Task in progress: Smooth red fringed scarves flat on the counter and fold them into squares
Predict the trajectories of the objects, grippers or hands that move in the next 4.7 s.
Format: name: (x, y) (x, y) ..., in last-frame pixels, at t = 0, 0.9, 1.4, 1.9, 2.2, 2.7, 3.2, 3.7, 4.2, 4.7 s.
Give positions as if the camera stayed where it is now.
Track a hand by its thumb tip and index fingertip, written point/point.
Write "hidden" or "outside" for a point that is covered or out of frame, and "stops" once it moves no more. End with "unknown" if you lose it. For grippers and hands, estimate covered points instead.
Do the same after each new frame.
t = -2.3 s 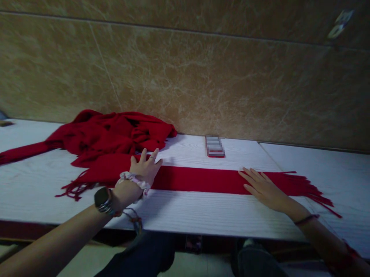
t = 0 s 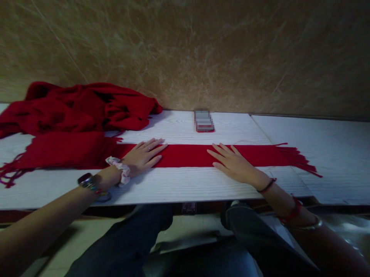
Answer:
red fringed scarf folded into a long strip: (198, 155) (198, 155) (198, 155) (198, 155) (198, 155) (198, 155) (198, 155) (198, 155) (198, 155) (207, 154)
left hand: (159, 156)/(166, 145) (205, 151)/(208, 141) (205, 152)/(208, 143) (204, 152)/(207, 143) (205, 152)/(207, 143) (204, 152)/(207, 143) (204, 151)/(207, 143) (213, 148)/(217, 142) (222, 148)/(220, 144) (225, 140)/(224, 136)
right hand: (213, 165)/(207, 151) (219, 161)/(212, 149) (227, 157)/(223, 145) (244, 156)/(239, 146) (232, 156)/(229, 143) (255, 155)/(250, 146) (236, 165)/(230, 157) (245, 164)/(231, 159) (245, 163)/(234, 160) (238, 161)/(230, 158)

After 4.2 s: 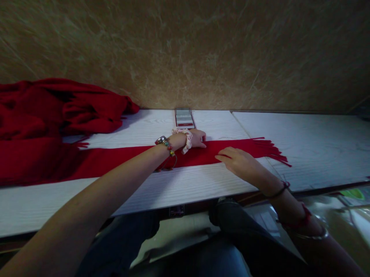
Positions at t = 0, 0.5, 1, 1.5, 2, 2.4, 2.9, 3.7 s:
red fringed scarf folded into a long strip: (190, 155) (190, 154) (193, 151) (207, 138) (223, 152) (220, 153) (210, 158) (196, 152)
left hand: (205, 147)/(203, 143) (207, 138)/(206, 134) (210, 132)/(209, 131) (230, 119)/(230, 117) (264, 123)/(262, 122) (255, 132)/(257, 126) (238, 142)/(243, 134) (243, 161)/(243, 147)
right hand: (225, 160)/(216, 158) (219, 159)/(212, 157) (221, 156)/(213, 151) (234, 144)/(223, 130) (264, 149)/(252, 140) (266, 149)/(255, 141) (260, 152)/(248, 144) (261, 153)/(250, 145)

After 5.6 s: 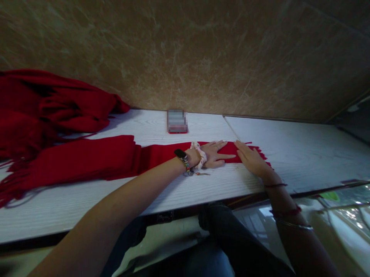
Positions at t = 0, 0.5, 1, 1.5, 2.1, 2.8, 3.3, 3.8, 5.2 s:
red fringed scarf folded into a long strip: (185, 152) (181, 152) (189, 155) (186, 156) (187, 156) (186, 156) (177, 158) (171, 159) (173, 158)
right hand: (240, 151)/(234, 143) (239, 149)/(233, 141) (227, 155)/(220, 144) (221, 154)/(216, 143) (221, 154)/(216, 143) (217, 150)/(214, 136) (205, 157)/(200, 147) (212, 158)/(206, 147) (198, 168)/(191, 157)

